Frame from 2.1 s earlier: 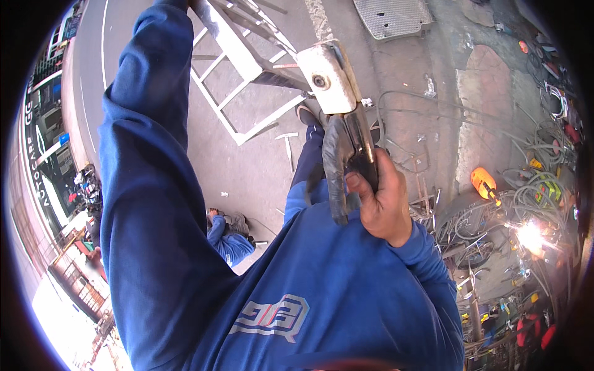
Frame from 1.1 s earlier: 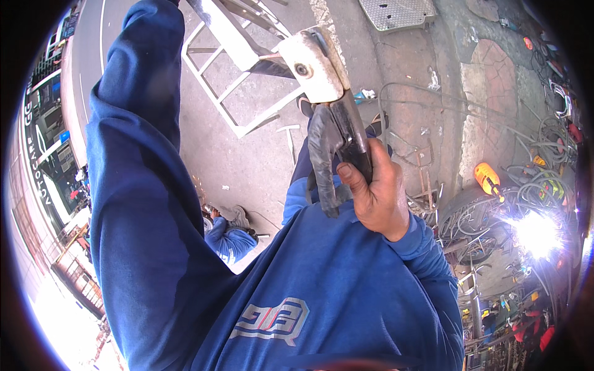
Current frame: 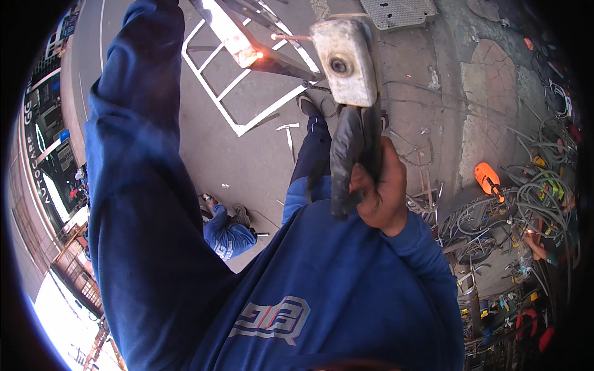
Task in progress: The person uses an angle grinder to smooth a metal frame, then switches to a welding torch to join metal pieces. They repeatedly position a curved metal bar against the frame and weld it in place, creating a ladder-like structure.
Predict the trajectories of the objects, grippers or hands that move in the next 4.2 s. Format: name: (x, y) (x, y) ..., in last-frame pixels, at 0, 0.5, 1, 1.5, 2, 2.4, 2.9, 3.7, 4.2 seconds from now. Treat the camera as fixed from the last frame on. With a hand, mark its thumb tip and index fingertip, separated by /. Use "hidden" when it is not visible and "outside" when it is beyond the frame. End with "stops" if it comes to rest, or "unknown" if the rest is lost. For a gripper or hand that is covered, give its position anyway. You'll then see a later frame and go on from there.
welding electrode holder with white head and black handle: (355, 116) (334, 110) (330, 110) (326, 116) (349, 103) (334, 107) (385, 110) (421, 77) (413, 66)
left hand: outside outside outside outside outside outside outside (344, 166)/(349, 166) (339, 155)/(340, 151)
right hand: (349, 162)/(352, 142) (333, 161)/(345, 140) (334, 160)/(342, 143) (326, 159)/(341, 141) (347, 157)/(345, 135) (338, 158)/(348, 141) (376, 153)/(380, 131) (412, 112)/(411, 109) (410, 100)/(408, 99)

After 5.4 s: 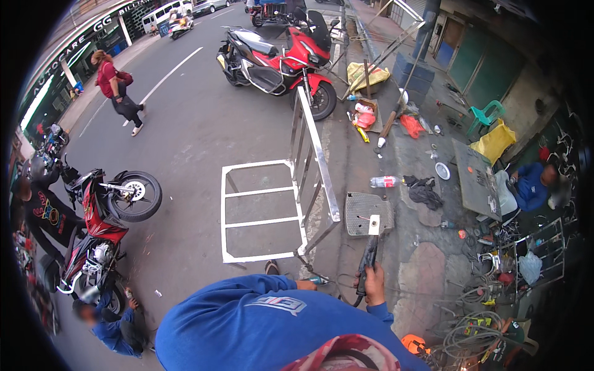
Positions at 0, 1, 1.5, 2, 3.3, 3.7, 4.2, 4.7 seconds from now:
welding electrode holder with white head and black handle: (370, 249) (362, 257) (360, 251) (344, 258) (340, 261) (349, 261) (340, 257) (337, 257)
left hand: (314, 298)/(310, 296) (304, 284)/(302, 284) (285, 247)/(288, 241) (309, 142)/(307, 146) (302, 133)/(301, 138) stops
right hand: (366, 264)/(364, 265) (358, 273)/(358, 269) (359, 270)/(355, 270) (340, 280)/(341, 276) (339, 277)/(338, 273) (344, 276)/(341, 274) (337, 275)/(339, 271) (335, 276)/(337, 274)

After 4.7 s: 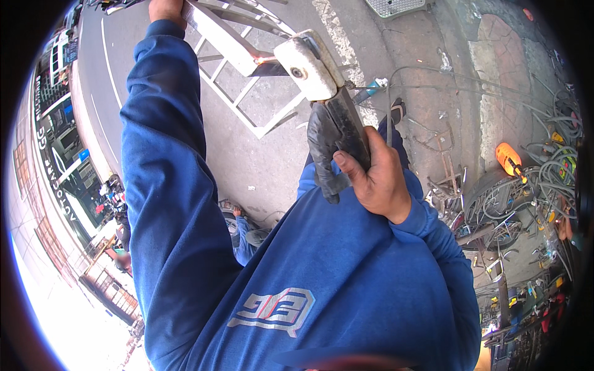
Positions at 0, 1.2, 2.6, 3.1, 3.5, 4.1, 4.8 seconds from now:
welding electrode holder with white head and black handle: (330, 110) (333, 112) (330, 110) (349, 106) (332, 107) stops

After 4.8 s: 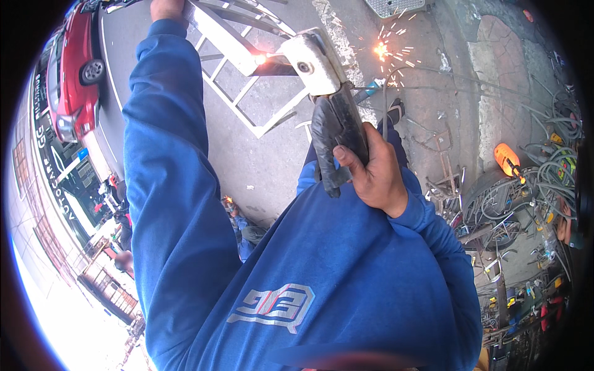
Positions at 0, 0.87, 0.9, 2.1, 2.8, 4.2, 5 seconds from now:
welding electrode holder with white head and black handle: (333, 107) (359, 106) (359, 107) (341, 111) (336, 112) (330, 111) (348, 109)
right hand: (335, 150)/(343, 132) (355, 152)/(359, 134) (354, 154)/(357, 134) (351, 157)/(371, 140) (350, 154)/(372, 151) (348, 154)/(367, 140) (350, 149)/(367, 144)

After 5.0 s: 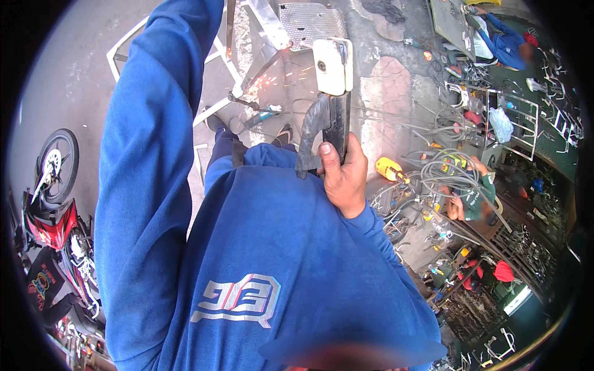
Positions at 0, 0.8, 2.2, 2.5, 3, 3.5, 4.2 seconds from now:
welding electrode holder with white head and black handle: (334, 106) (338, 116) (222, 131) (207, 113) (197, 123) stops
steel chipping hammer: (199, 162) (199, 162) (199, 162) (196, 156) (204, 204) (157, 169) (357, 55)
left hand: outside (175, 78)/(170, 77) (207, 190)/(208, 188) (205, 169)/(201, 169) (213, 191)/(218, 195) (194, 190)/(175, 179) (182, 170)/(184, 169)
right hand: (320, 141)/(325, 141) (321, 150)/(327, 143) (241, 135)/(246, 127) (223, 118)/(225, 102) (244, 164)/(245, 159) (159, 182)/(162, 171) (348, 111)/(355, 94)

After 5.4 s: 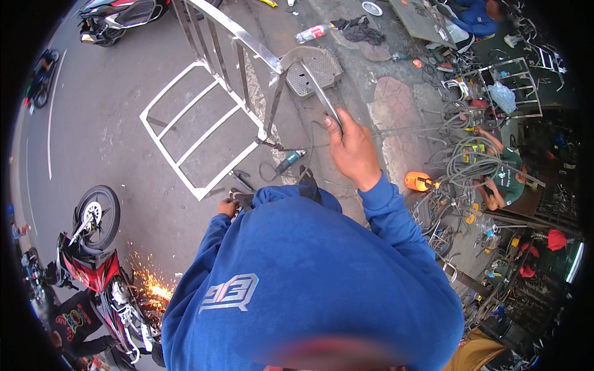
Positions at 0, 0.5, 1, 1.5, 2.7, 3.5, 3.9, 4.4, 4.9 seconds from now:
steel chipping hammer: (318, 91) (319, 92) (323, 91) (318, 87) (325, 85) (321, 86) (335, 79) (320, 81) (315, 79)
left hand: (237, 199)/(238, 201) (239, 209)/(238, 211) (248, 208)/(246, 207) (255, 215)/(253, 216) (258, 217)/(253, 218) (262, 214)/(257, 215) stops
right hand: (327, 120)/(331, 113) (327, 123)/(325, 116) (331, 119)/(326, 113) (330, 114)/(325, 111) (332, 111)/(323, 111) (334, 112)/(329, 110) (346, 108)/(339, 104) (338, 105)/(335, 103) (336, 104)/(332, 100)

